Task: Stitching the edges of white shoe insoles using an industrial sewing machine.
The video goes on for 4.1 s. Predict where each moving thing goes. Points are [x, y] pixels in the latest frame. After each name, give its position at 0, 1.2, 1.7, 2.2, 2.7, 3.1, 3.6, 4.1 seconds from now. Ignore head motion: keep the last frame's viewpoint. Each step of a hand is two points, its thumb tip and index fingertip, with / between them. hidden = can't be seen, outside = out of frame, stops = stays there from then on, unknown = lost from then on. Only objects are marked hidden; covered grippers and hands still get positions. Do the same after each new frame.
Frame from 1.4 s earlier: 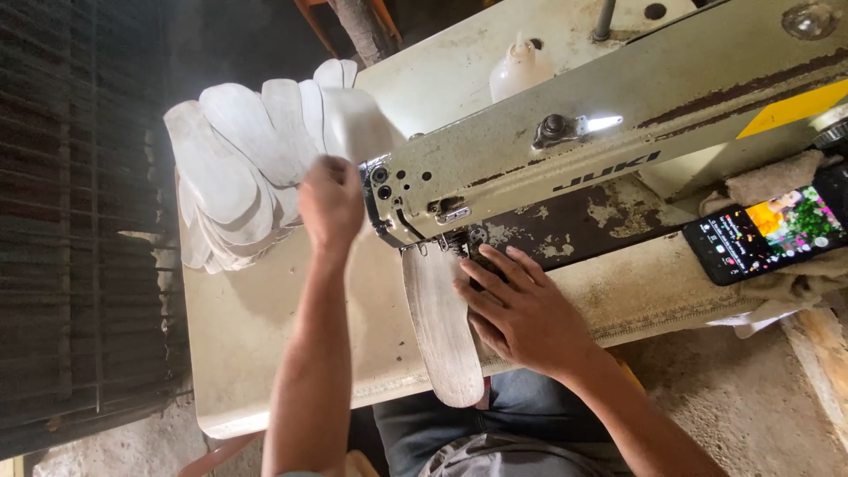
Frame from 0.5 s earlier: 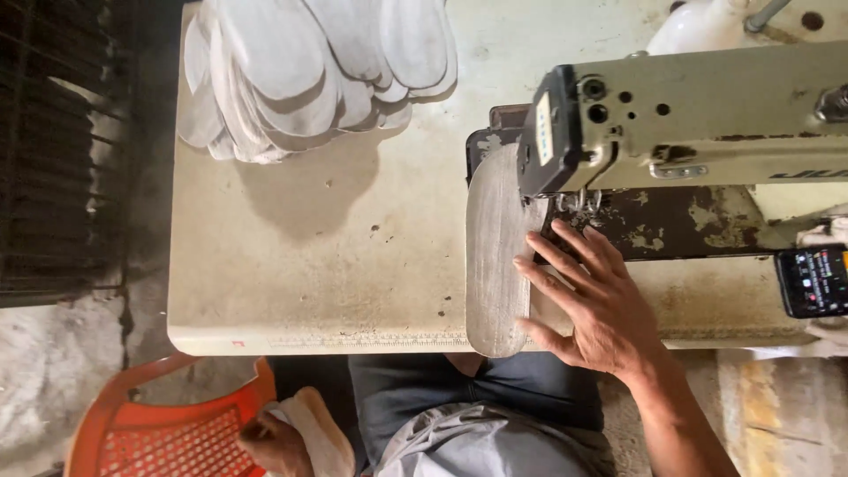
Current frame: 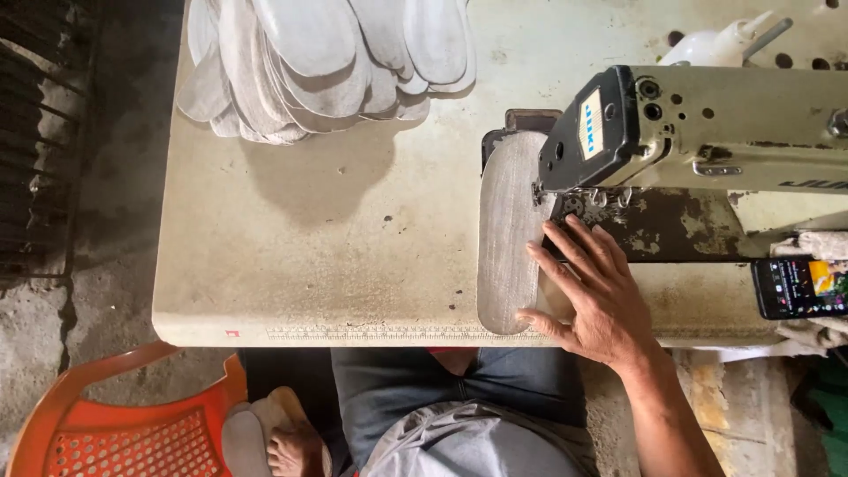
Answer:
greyish-white insole: [510, 232] [532, 204] [542, 198] [548, 180] [557, 169] [558, 151] [567, 131] [567, 131]
insole with brown stripe: [284, 421] hidden [411, 288] [525, 371] [547, 372] [567, 359] [579, 329] [584, 308]
right hand: [519, 314]/[532, 243] [540, 312]/[556, 244] [561, 302]/[571, 254] [576, 287]/[581, 246] [597, 280]/[588, 248] [592, 293]/[593, 249] [603, 288]/[596, 252] [609, 279]/[588, 252]

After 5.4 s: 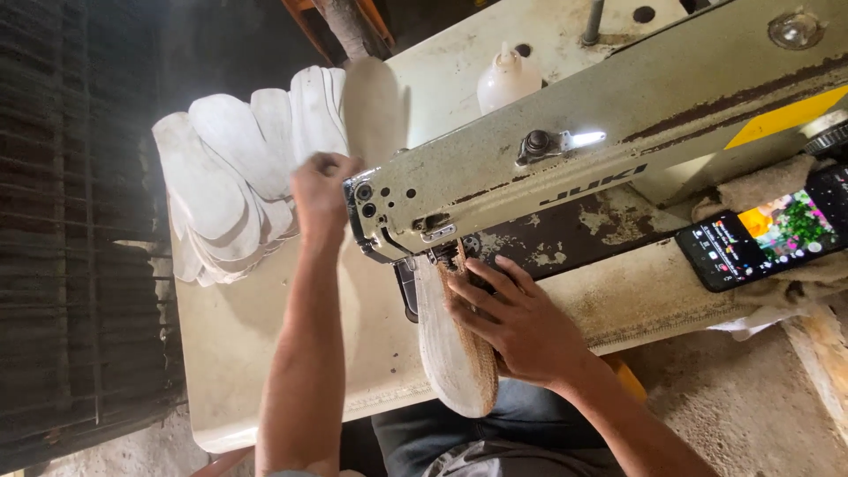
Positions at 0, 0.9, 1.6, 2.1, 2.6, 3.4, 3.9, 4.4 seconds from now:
greyish-white insole: [372, 117] [300, 156] stops
insole with brown stripe: [454, 329] [430, 314] [408, 304] [419, 292] [417, 280] [427, 266] [425, 252] [422, 237]
white insole with dirty heel: hidden outside outside hidden hidden [401, 427] [437, 422] [449, 410]
left hand: [359, 159]/[353, 163] outside outside unknown
right hand: [493, 339]/[448, 309] [448, 355]/[419, 316] [417, 344]/[400, 320] [467, 339]/[409, 318] [464, 335]/[419, 314] [467, 319]/[453, 298] [469, 310]/[454, 289] [471, 308]/[457, 284]

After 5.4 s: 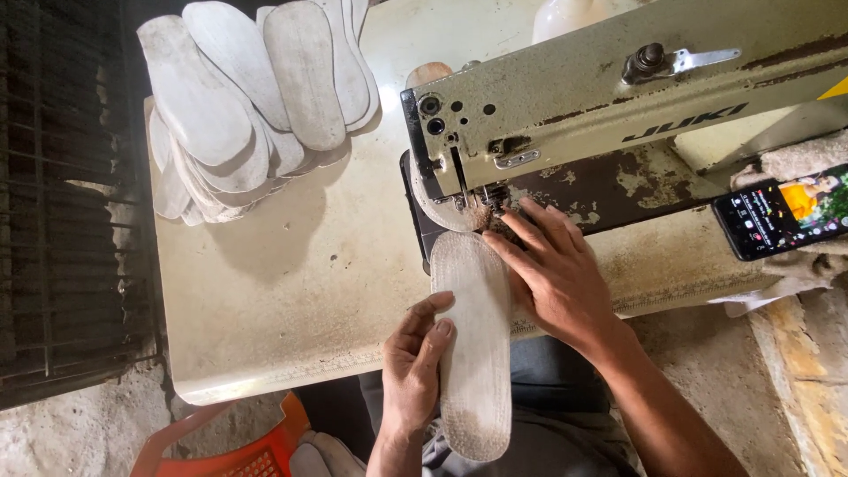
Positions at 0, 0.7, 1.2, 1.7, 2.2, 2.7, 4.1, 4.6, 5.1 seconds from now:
insole with brown stripe: [440, 156] [441, 90] [441, 90] [408, 67] [228, 14] [242, 77] stops
white insole with dirty heel: [472, 344] [492, 303] [519, 284] [520, 265] [496, 251] [420, 246] [348, 234] [348, 231] [330, 221]
insole with handwritten numbers: hidden hidden hidden hidden hidden hidden [297, 473] outside [264, 460]
left hand: [447, 324]/[452, 299] [456, 300]/[455, 268] [397, 174]/[394, 170] [397, 118]/[395, 121] [208, 48]/[192, 48] [105, 412]/[96, 411] [334, 466]/outside outside [252, 474]/outside
right hand: [499, 279]/[488, 232] [504, 281]/[485, 246] [509, 280]/[494, 238] [508, 284]/[490, 263] [497, 288]/[481, 259] [474, 289]/[460, 257] [461, 273]/[427, 252] [458, 281]/[432, 266] [437, 278]/[423, 260]

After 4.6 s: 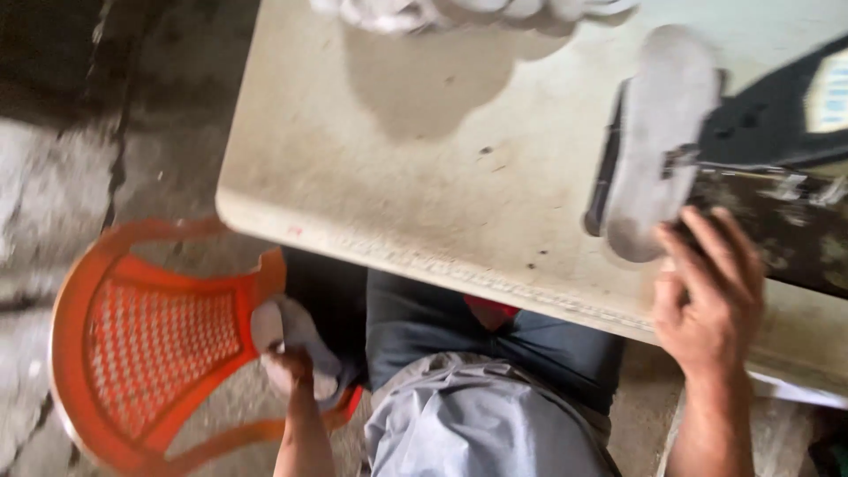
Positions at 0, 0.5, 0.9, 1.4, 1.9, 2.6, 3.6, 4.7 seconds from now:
white insole with dirty heel: [659, 143] [659, 117] [803, 105] outside outside outside outside hidden
insole with handwritten numbers: [274, 338] [278, 310] [296, 321] [676, 324] [702, 301] [714, 282] [734, 241] [683, 188]
left hand: [298, 346]/[280, 340] [266, 319]/[234, 313] [269, 320]/[231, 281] [639, 332]/[643, 305] [686, 290]/[671, 261] [693, 323]/[690, 292] [659, 37]/[642, 29] [275, 281]/[270, 276]
right hand: [679, 261]/[663, 230] [669, 246]/[658, 218] [689, 252]/[697, 216] [717, 267]/[778, 216] [715, 281]/[745, 234] [733, 274]/[760, 229] [734, 272]/[745, 236] [699, 267]/[689, 231]

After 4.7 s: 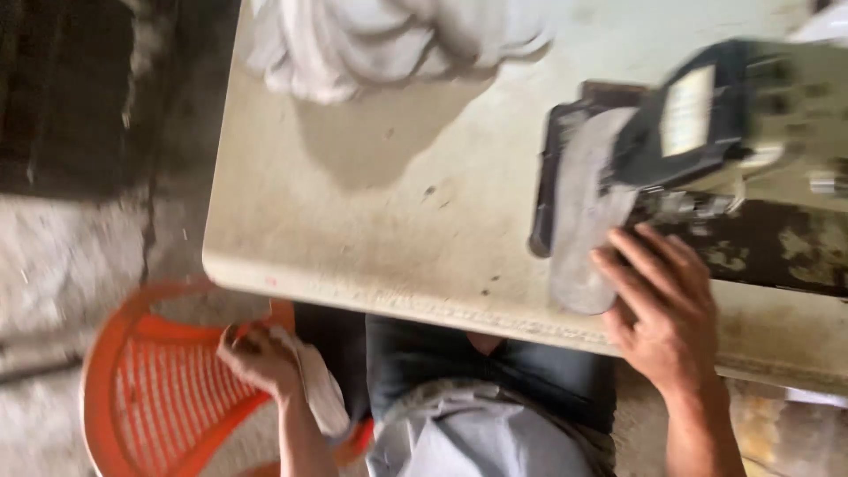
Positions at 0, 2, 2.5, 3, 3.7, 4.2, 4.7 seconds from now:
insole with handwritten numbers: [590, 212] [599, 146] [603, 132] [603, 121] [607, 105] [614, 90] [614, 90]
bright white insole: hidden [298, 350] [296, 351] [295, 352] [308, 351] [285, 365] [346, 287]
right hand: [618, 288]/[598, 254] [614, 263]/[611, 233] [614, 263]/[610, 232] [613, 260]/[614, 229] [614, 257]/[616, 225] [600, 257]/[599, 230] [625, 268]/[634, 237]

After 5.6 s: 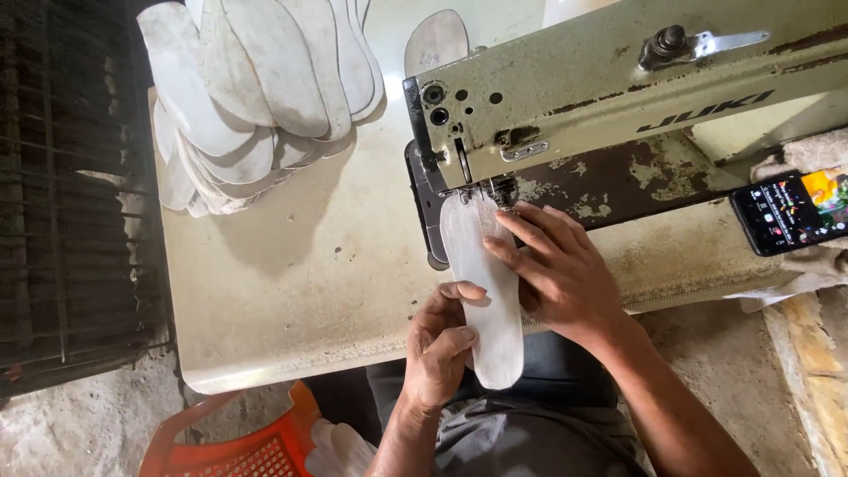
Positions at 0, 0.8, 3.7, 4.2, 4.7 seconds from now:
insole with handwritten numbers: [436, 56] [448, 46] [300, 77] stops
bright white insole: [484, 289] [491, 271] [424, 196] [421, 184] [431, 176]
left hand: [470, 334]/[480, 298] [420, 137]/[403, 127] unknown
right hand: [495, 282]/[487, 238] [511, 271]/[501, 235] [463, 266]/[447, 244] [457, 277]/[442, 250] [467, 266]/[461, 222]

